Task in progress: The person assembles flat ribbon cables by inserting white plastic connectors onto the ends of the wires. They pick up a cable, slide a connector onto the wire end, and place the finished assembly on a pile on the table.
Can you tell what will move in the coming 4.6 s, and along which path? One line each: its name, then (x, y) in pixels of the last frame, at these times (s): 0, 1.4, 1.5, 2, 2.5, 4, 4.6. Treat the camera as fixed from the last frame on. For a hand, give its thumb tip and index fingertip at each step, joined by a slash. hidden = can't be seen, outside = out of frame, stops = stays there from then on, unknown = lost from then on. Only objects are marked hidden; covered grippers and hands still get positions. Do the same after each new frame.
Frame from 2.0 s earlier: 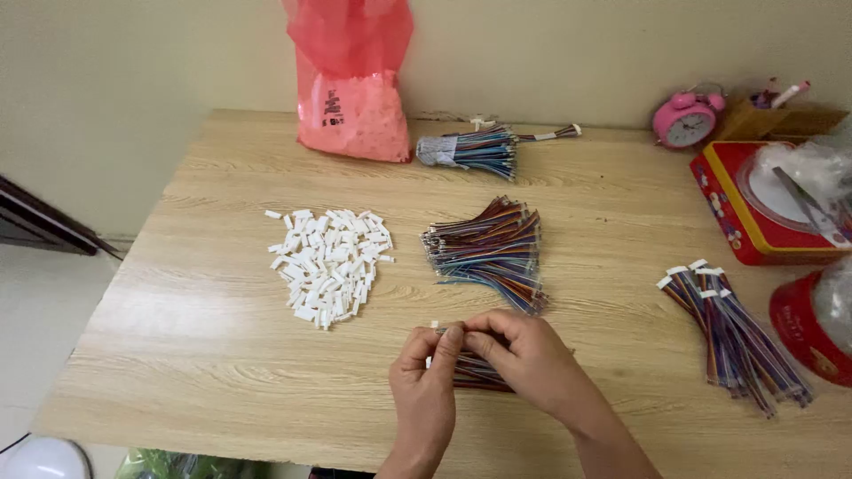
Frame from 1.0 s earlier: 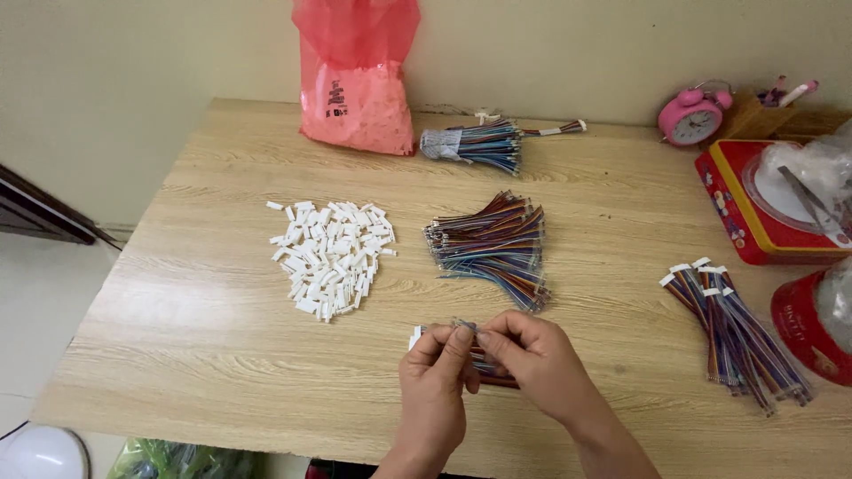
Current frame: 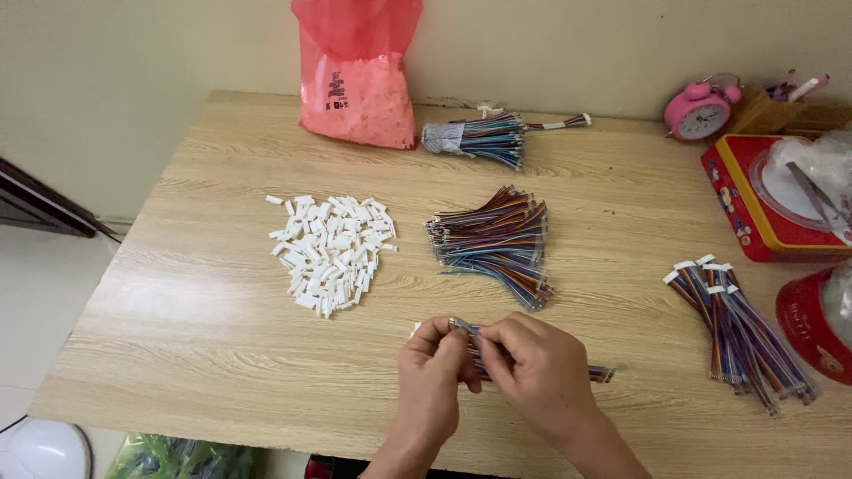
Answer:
thin strip of blue and purple wires: (513, 345) (506, 342) (506, 342) (507, 340) (517, 344) (524, 331) (519, 342)
left hand: (460, 331)/(464, 333) (461, 331)/(470, 333) (461, 332)/(466, 337) (459, 330)/(476, 334) (457, 331)/(471, 334) (443, 350)/(439, 338) (450, 338)/(462, 343)
right hand: (481, 341)/(486, 335) (487, 340)/(489, 347) (484, 342)/(485, 351) (489, 340)/(491, 345) (490, 341)/(492, 349) (494, 328)/(490, 332) (483, 343)/(491, 352)

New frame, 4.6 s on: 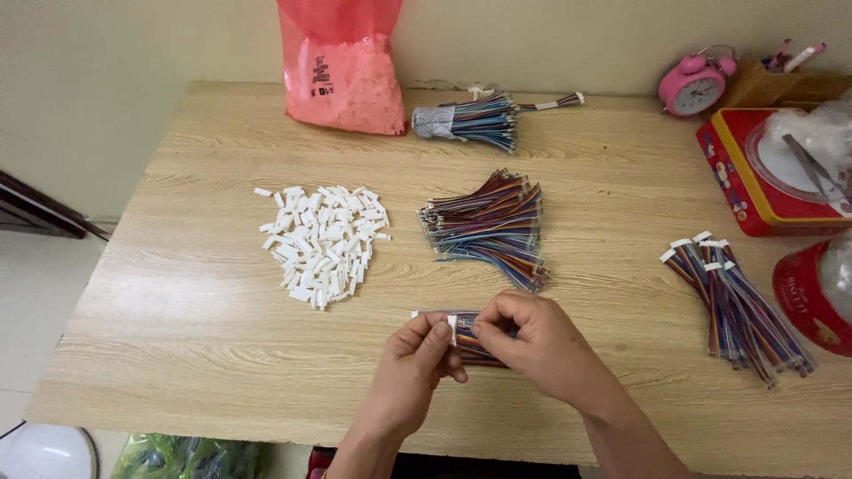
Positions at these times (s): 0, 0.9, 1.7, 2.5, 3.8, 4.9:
multicolored ribbon cable with white connector: (495, 341) (491, 342) (494, 342) (498, 342) (514, 337) (506, 326)
right hand: (477, 328)/(485, 337) (476, 332)/(486, 336) (477, 328)/(485, 339) (476, 329)/(483, 338) (466, 338)/(473, 336) (458, 328)/(470, 328)

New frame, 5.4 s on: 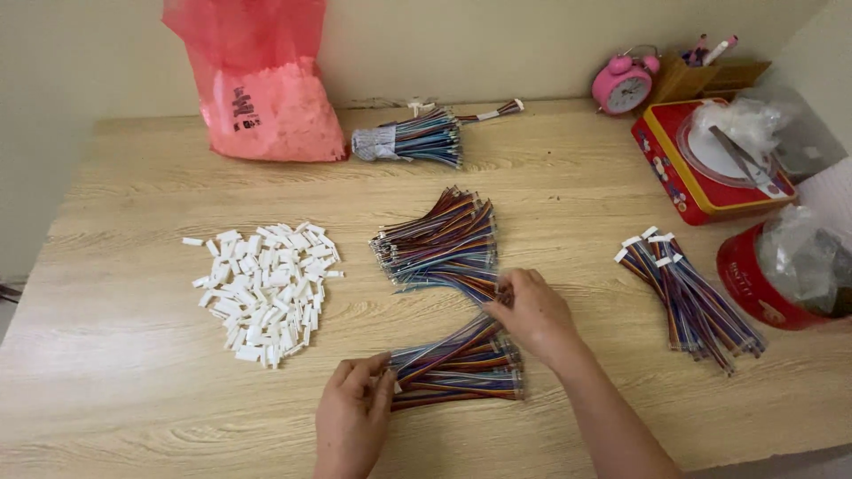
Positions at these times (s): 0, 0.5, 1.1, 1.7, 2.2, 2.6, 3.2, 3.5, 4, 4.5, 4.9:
multicolored ribbon cable with white connector: (446, 350) (454, 353) (459, 339) hidden hidden hidden hidden hidden hidden hidden hidden
multicolored ribbon cable: hidden hidden (446, 207) (413, 254) (368, 313) (380, 330) (377, 320) (376, 333) (346, 338) (372, 335) (372, 336)
left hand: (390, 375)/(384, 359) (418, 390)/(419, 355) (425, 377)/(412, 342) (460, 311)/(458, 273) (409, 308)/(431, 293) (332, 318)/(359, 307) (276, 337)/(319, 315) (367, 351)/(402, 340) (378, 336)/(397, 343) (366, 338)/(379, 343) (375, 339)/(389, 344)
right hand: (485, 307)/(502, 293) (496, 272)/(506, 257) (493, 194)/(498, 179) (490, 252)/(484, 237) (432, 313)/(428, 303) (457, 328)/(457, 314) (430, 320)/(428, 312) (417, 351)/(407, 344) (416, 374)/(409, 335) (443, 337)/(438, 339) (444, 335)/(438, 333)

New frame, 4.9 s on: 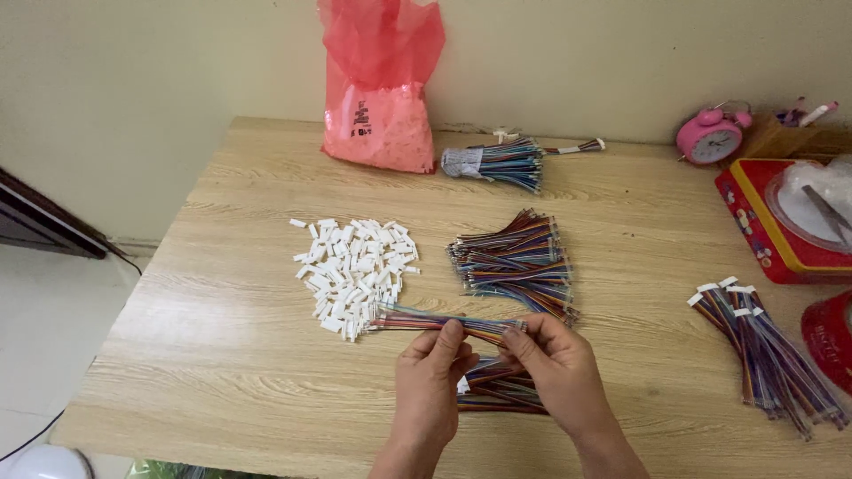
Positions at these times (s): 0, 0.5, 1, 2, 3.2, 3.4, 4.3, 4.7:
multicolored ribbon cable: (449, 323) (449, 325) (458, 327) (499, 344) (514, 356) (514, 357) (527, 361) (518, 345)
left hand: (452, 325)/(462, 333) (472, 333)/(479, 346) (458, 326)/(465, 336) (465, 335)/(472, 335) (447, 335)/(472, 344) (447, 332)/(468, 346) (464, 340)/(474, 339) (453, 326)/(461, 332)
right hand: (513, 332)/(507, 331) (512, 332)/(506, 334) (524, 337)/(516, 337) (482, 339)/(475, 335) (486, 346)/(487, 355) (485, 346)/(489, 358) (483, 351)/(484, 356) (467, 333)/(475, 341)

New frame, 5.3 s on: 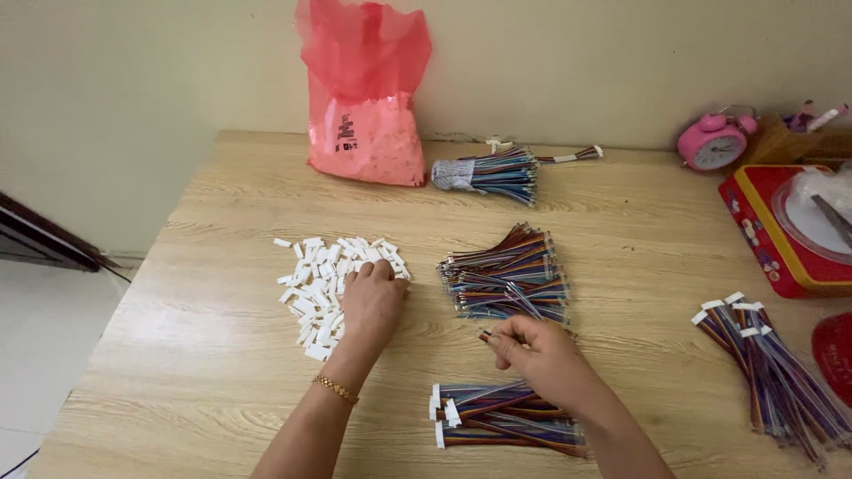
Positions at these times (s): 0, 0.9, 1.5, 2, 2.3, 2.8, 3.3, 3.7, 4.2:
multicolored ribbon cable: (535, 351) (552, 403) (555, 405) (561, 408) (564, 407) (565, 407) (566, 408) (569, 410) (572, 411)
white plastic connector: hidden (459, 375) (464, 381) (466, 386) (466, 384) (468, 385) (471, 386) (472, 390) (474, 393)
left hand: (403, 293)/(404, 289) (449, 379)/(460, 353) (457, 385)/(466, 358) (461, 391)/(468, 365) (461, 390)/(468, 366) (463, 392)/(470, 366) (468, 396)/(475, 369) stops
right hand: (494, 339)/(498, 352) (487, 395)/(501, 401) (487, 404)/(501, 408) (491, 406)/(503, 404) (493, 406)/(506, 405) (496, 405)/(508, 406) (499, 407)/(503, 415) (499, 412)/(509, 417) (501, 417)/(507, 415)

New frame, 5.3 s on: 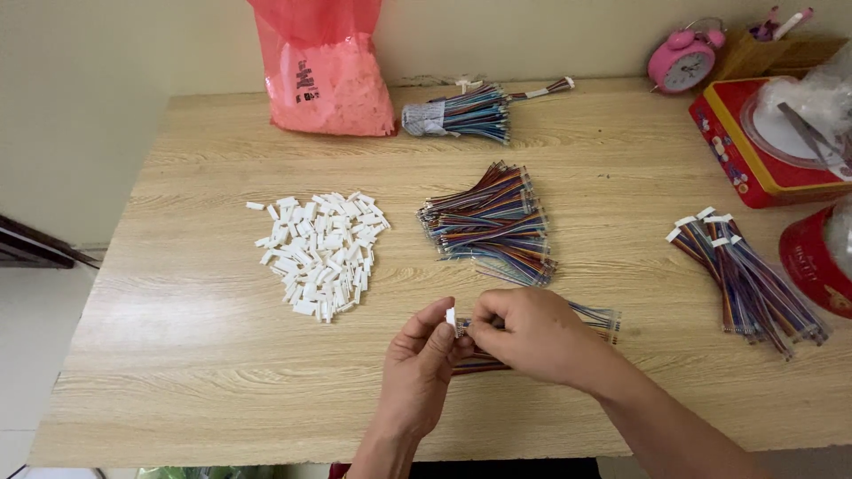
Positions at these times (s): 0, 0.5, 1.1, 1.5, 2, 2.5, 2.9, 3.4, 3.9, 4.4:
multicolored ribbon cable: (539, 323) (540, 322) (542, 323) (532, 321) (528, 317) (530, 323) (470, 305) (472, 307) (492, 320) hidden
white plastic connector: (450, 319) (451, 316) (456, 319) (447, 318) (448, 316) (445, 318) (404, 303) (402, 309) hidden hidden
left hand: (446, 327)/(449, 303) (449, 326)/(452, 301) (456, 328)/(460, 305) (445, 327)/(449, 304) (449, 327)/(452, 305) (440, 328)/(445, 305) (402, 311)/(404, 289) (394, 311)/(401, 297) (462, 308)/(458, 302) (460, 305)/(465, 304)
right hand: (474, 330)/(482, 334) (471, 326)/(481, 329) (472, 326)/(489, 330) (467, 329)/(474, 333) (466, 324)/(483, 336) (468, 331)/(476, 328) (522, 295)/(525, 292) (515, 291)/(514, 302) (492, 292)/(494, 305) (483, 303)/(482, 302)

